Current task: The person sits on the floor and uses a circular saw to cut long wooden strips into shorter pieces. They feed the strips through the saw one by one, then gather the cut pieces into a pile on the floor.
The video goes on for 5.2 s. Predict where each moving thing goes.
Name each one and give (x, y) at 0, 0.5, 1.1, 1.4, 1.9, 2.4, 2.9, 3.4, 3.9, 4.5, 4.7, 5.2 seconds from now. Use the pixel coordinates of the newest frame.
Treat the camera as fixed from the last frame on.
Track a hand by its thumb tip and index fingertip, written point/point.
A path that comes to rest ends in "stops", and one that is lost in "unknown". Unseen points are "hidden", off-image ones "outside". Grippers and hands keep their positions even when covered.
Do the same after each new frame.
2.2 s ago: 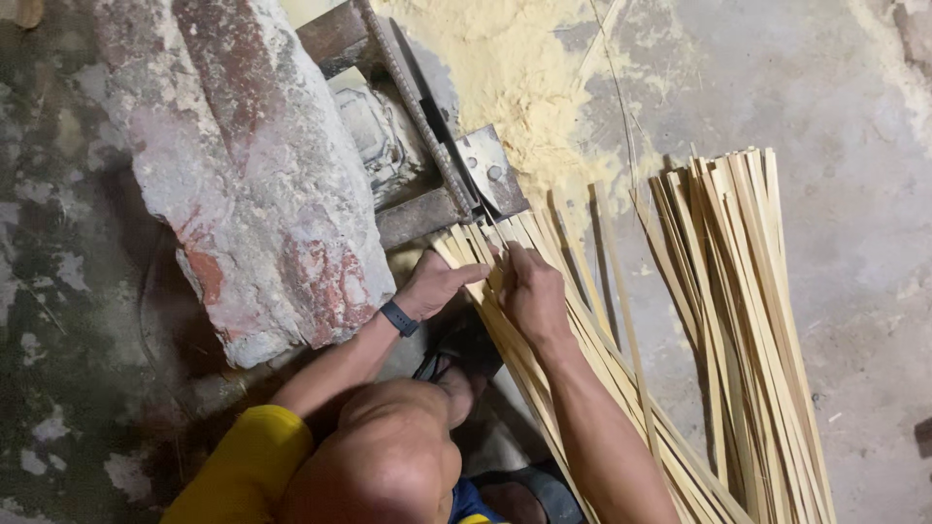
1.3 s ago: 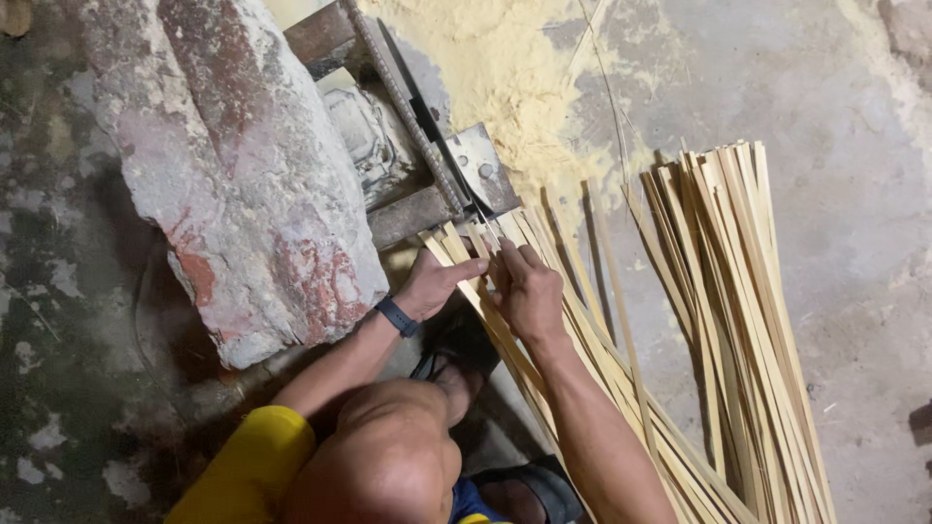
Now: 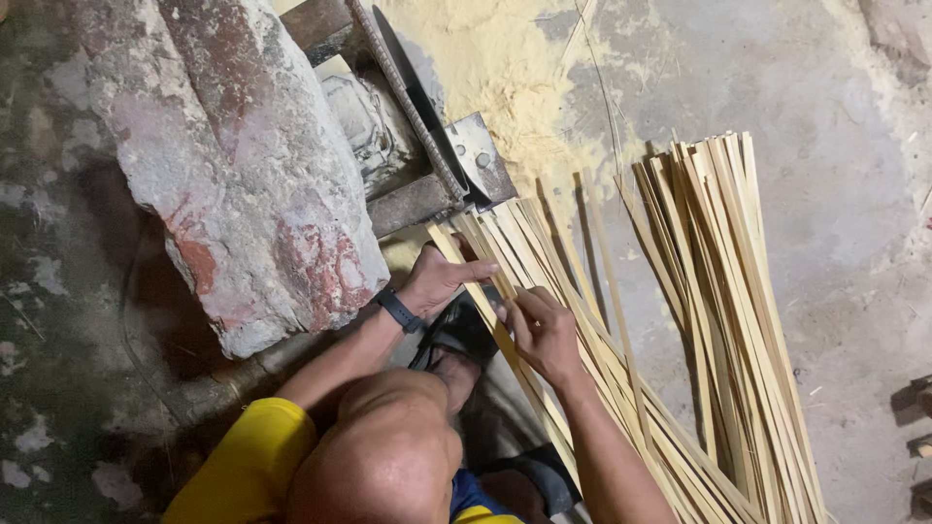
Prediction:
bundle of thin bamboo strips: (585, 371) (592, 370) (596, 369) (596, 366) (599, 369) (603, 366) (603, 365) (608, 373) (603, 366) (605, 383) (607, 396) (607, 396)
left hand: (490, 267)/(491, 253) (483, 256)/(486, 246) (481, 259)/(485, 245) (481, 254)/(479, 245) (485, 265)/(486, 250) (495, 273)/(494, 267) (485, 272)/(492, 259) (484, 253)/(491, 249) (486, 243)/(476, 247) (484, 252)/(491, 253) (487, 262)/(491, 262) (510, 293)/(501, 274)
right hand: (512, 306)/(513, 289) (497, 257)/(497, 227) (516, 267)/(515, 245) (503, 267)/(503, 235) (513, 274)/(509, 248) (522, 308)/(525, 281) (524, 285)/(515, 258) (546, 307)/(550, 281) (532, 293)/(524, 266) (514, 280)/(514, 254) (564, 319)/(604, 272) (645, 337)/(671, 328)

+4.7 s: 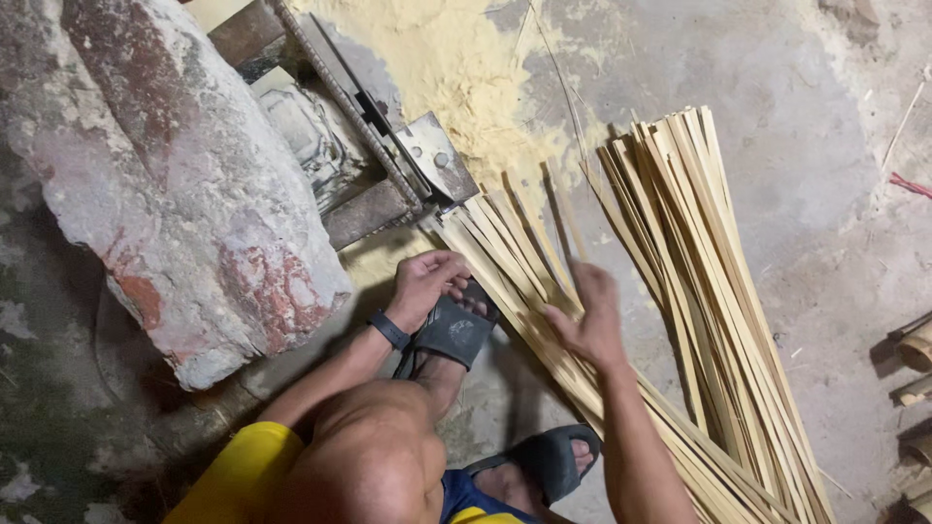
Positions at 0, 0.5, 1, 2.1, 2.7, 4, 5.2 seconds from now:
bundle of thin bamboo strips: (590, 367) (590, 367) (590, 367) (568, 355) (567, 354) (593, 397) outside
left hand: (457, 260)/(462, 258) (485, 288)/(476, 269) (487, 293)/(485, 284) (480, 243)/(498, 234) (458, 229)/(478, 220) (554, 322)/(567, 319) outside
right hand: (538, 308)/(573, 258) (623, 317)/(648, 305) (701, 348)/(713, 344) (571, 368)/(572, 359) (547, 363)/(551, 361) (597, 388)/(608, 369) outside

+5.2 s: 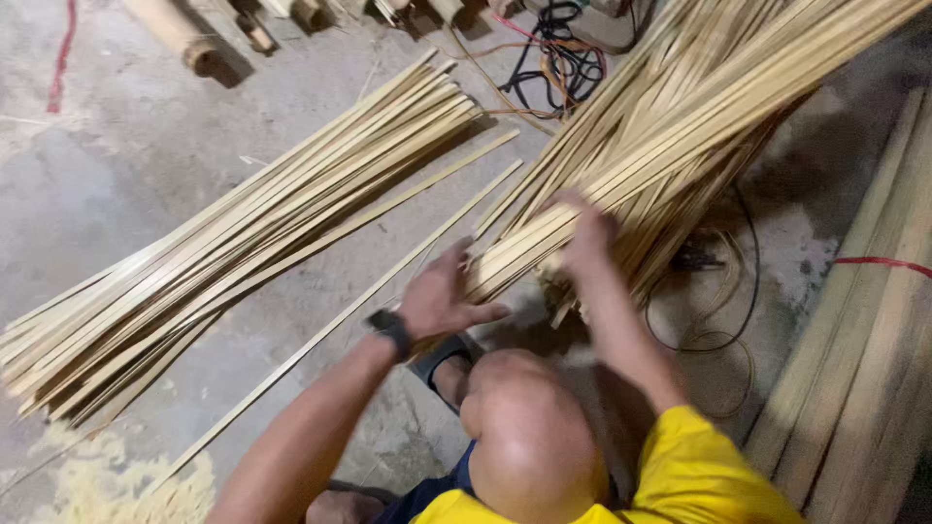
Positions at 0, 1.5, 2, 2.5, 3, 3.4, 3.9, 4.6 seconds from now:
bundle of thin bamboo strips: (699, 124) (650, 162) (650, 162) hidden hidden hidden hidden hidden
bundle of thin bamboo strips: (255, 230) (255, 230) (292, 204) (293, 205) (285, 198) (269, 165) (257, 146) (320, 195)
left hand: (491, 314)/(462, 247) (392, 295)/(389, 287) (235, 305)/(237, 306) (238, 352)/(242, 349) (234, 387)/(239, 381) (213, 393)/(218, 388) (160, 362)/(160, 363) (108, 512)/(99, 480)
right hand: (562, 196)/(561, 192) (617, 111)/(626, 106) (238, 257)/(181, 202) (215, 251)/(198, 221) (226, 252)/(221, 232) (217, 223)/(202, 195) (200, 216)/(167, 195) (262, 305)/(245, 307)

